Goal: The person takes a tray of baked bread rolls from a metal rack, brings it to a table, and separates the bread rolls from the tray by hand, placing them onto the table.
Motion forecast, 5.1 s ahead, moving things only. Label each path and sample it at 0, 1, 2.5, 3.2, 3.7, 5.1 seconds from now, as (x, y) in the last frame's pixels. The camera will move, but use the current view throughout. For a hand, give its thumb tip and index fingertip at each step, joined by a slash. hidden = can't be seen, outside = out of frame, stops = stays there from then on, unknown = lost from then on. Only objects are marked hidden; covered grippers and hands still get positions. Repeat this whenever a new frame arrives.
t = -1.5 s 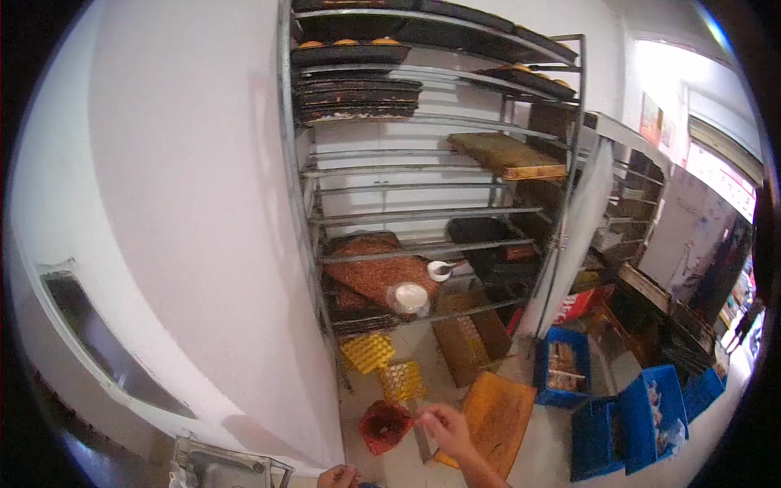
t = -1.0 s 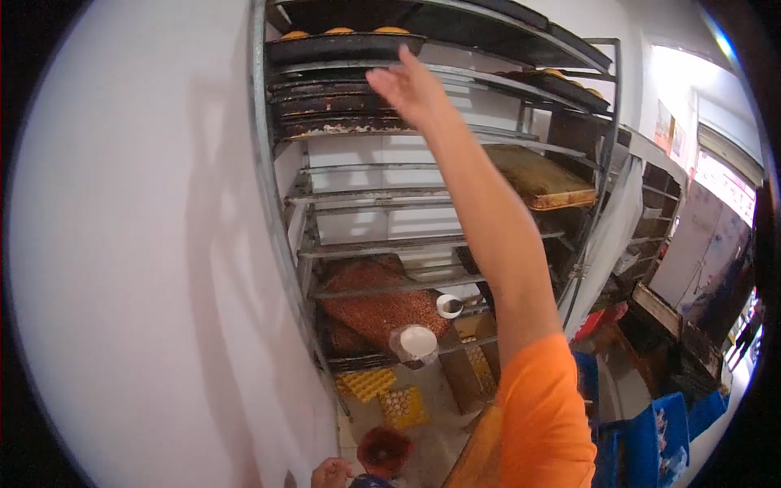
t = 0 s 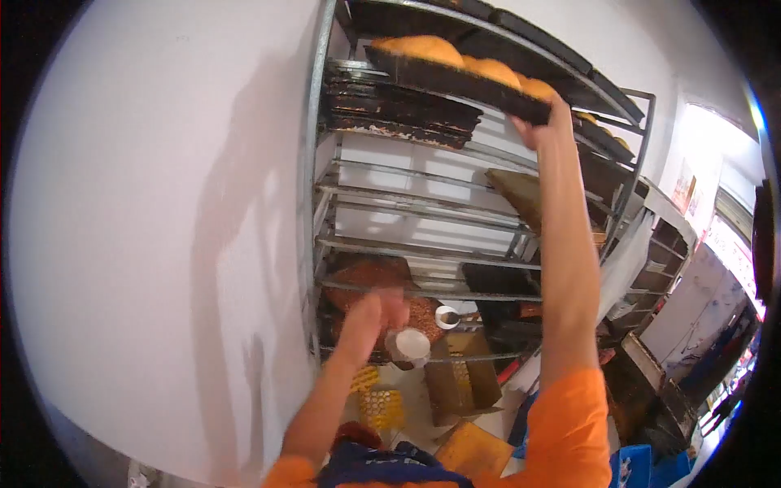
black baking tray of rolls: (461, 81) outside hidden hidden hidden hidden
cluster of four bread rolls: (445, 57) outside hidden hidden hidden hidden
pair of bread rolls: (535, 89) outside hidden hidden hidden hidden
left hand: (377, 301)/(397, 298) (472, 459)/(480, 456) unknown
right hand: (539, 87)/(530, 80) outside unknown

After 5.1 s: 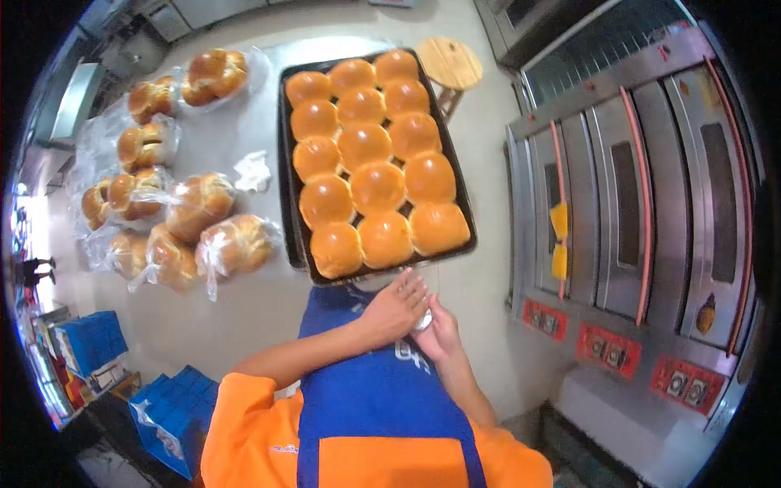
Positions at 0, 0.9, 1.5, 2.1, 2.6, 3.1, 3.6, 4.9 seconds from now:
small crumpled white tissue: (422, 320) (236, 172) (255, 180) (247, 176) (247, 176) (247, 176) (252, 173) (303, 293)
left hand: (414, 313)/(423, 295) (232, 179)/(238, 172) (250, 181)/(254, 180) (285, 257)/(280, 260) (291, 262)/(292, 267) (272, 244)/(272, 257) (250, 178)/(251, 179) (291, 327)/(284, 309)
right hand: (435, 293)/(413, 285) (369, 268)/(367, 276) (362, 267)/(360, 276) (482, 251)/(479, 243) (468, 241)/(467, 233) (491, 234)/(490, 233) (489, 261)/(491, 253) (284, 302)/(274, 322)

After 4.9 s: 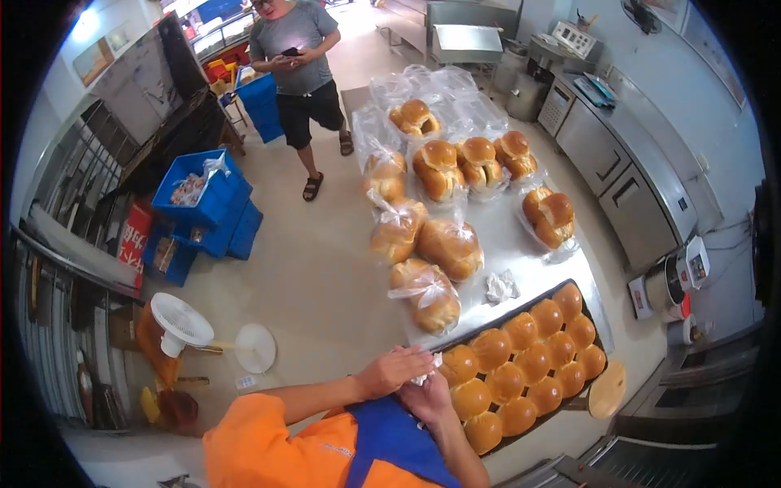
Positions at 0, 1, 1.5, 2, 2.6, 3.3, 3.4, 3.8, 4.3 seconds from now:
black baking tray of rolls: (515, 370) (515, 370) (520, 368) (522, 371) (532, 368) stops
cluster of four bread rolls: (482, 375) (482, 375) (482, 375) (479, 374) (476, 373) (499, 373) (518, 360) (490, 374) (512, 365)
pair of bread rolls: (500, 425) (500, 425) (503, 424) (501, 424) (500, 422) (523, 428) (551, 423) (515, 421) (544, 414)
cluster of six bread rolls: (545, 355) (545, 355) (548, 356) (548, 357) (550, 354) (550, 354) (550, 354) (550, 354) (566, 349)
small crumpled white tissue: (426, 368) (482, 307) (478, 302) stops
left hand: (412, 372)/(429, 365) (492, 316)/(501, 312) (449, 354)/(463, 350) (454, 365)/(460, 352) (465, 354)/(453, 349) (500, 317)/(507, 343) (507, 310)/(510, 340) (523, 313)/(522, 332) (546, 303)/(544, 325)
right hand: (425, 360)/(403, 353) (489, 474)/(487, 470) (483, 457)/(485, 452) (489, 457)/(494, 453) (500, 435)/(496, 443) (542, 452)/(531, 434) (557, 445)/(551, 423) (568, 419)/(550, 404) (582, 403)/(581, 398)

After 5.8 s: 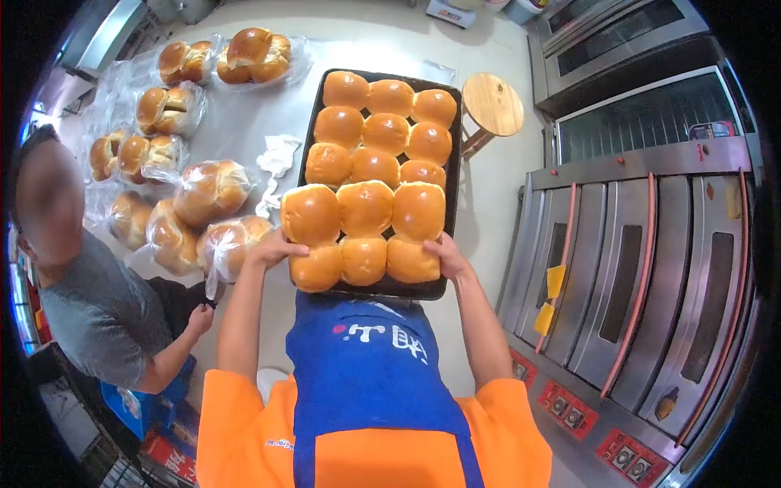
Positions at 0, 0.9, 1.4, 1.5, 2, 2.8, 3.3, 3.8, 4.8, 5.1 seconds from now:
cluster of four bread rolls: (338, 238) (319, 255) (277, 257) (308, 258) (324, 238) (332, 245) (347, 247) (363, 239) (216, 331) (177, 302)
pair of bread rolls: (416, 234) (437, 230) (395, 255) (385, 255) (337, 256) stops
left hand: (307, 253)/(311, 225) (254, 284)/(300, 265) (214, 292)/(256, 253) (244, 292)/(290, 249) (307, 230)/(339, 212) (332, 252)/(363, 246) (342, 252)/(373, 247) (337, 226)/(368, 207) (168, 313)/(189, 278) (147, 303)/(172, 282)
right hand: (423, 250)/(414, 230) (460, 238)/(417, 210) (412, 244)/(397, 215) (421, 234)/(379, 212) (314, 316)/(302, 269) (397, 274)/(403, 275) (368, 274)/(378, 278) (387, 285)/(400, 251) (211, 359)/(183, 304) (150, 309)/(156, 281)

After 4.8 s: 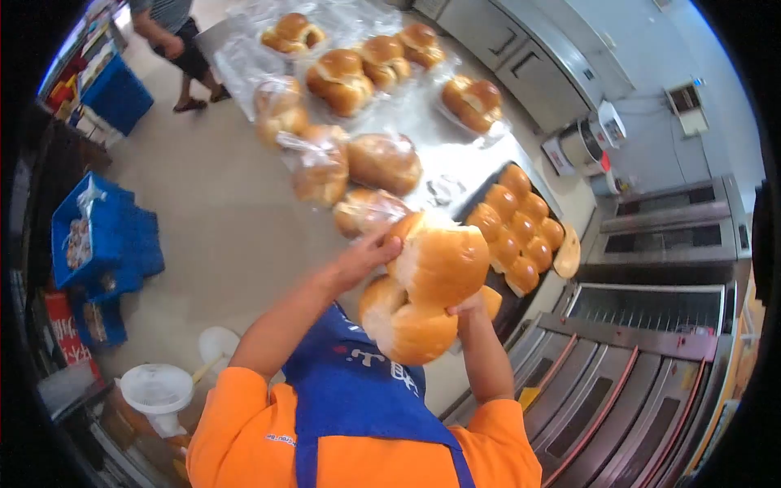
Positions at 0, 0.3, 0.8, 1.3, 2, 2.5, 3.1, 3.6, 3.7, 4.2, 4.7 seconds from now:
cluster of four bread rolls: (422, 288) (337, 227) (267, 75) (245, 58) stops
small crumpled white tissue: (430, 205) (430, 205) (430, 205) (430, 205) (430, 205) (430, 205) (430, 205) (430, 205) (430, 205) (425, 213) (476, 255)
left hand: (400, 237)/(416, 225) (292, 195)/(331, 204) (229, 73)/(235, 77) (233, 51)/(222, 62) (238, 69)/(227, 72) (243, 84)/(246, 97) (399, 305)/(407, 300) (450, 314)/(449, 310) (457, 301)/(455, 296) (428, 219)/(427, 215) (481, 246)/(480, 240)
right hand: (453, 310)/(434, 245) (340, 210)/(347, 190) (291, 43)/(286, 49) (254, 39)/(255, 46) (255, 49)/(259, 42) (347, 106)/(350, 105) (433, 324)/(432, 320) (461, 344)/(463, 342) (477, 334)/(477, 332) (519, 334)/(519, 330) (516, 338)/(516, 334)

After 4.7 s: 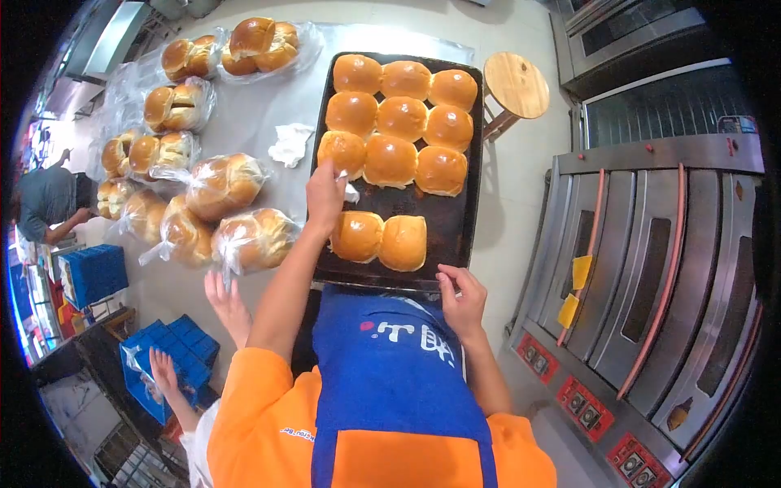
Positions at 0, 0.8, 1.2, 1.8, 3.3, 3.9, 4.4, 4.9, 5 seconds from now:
small crumpled white tissue: (348, 189) (337, 195) (271, 158) (271, 178) (271, 178) (271, 178) (271, 178) hidden hidden
left hand: (344, 176)/(335, 173) (325, 182)/(315, 180) (278, 166)/(274, 162) (319, 163)/(316, 162) (332, 104)/(328, 105) (436, 87)/(451, 74) (455, 83)/(467, 71) (408, 95)/(425, 71) (412, 94)/(427, 70)
right hand: (445, 273)/(443, 266) (446, 267)/(445, 261) (448, 267)/(447, 261) (488, 176)/(489, 176) (358, 54)/(355, 41) (465, 104)/(470, 126) (452, 108)/(453, 116) (441, 112)/(426, 118) (435, 113)/(416, 117)

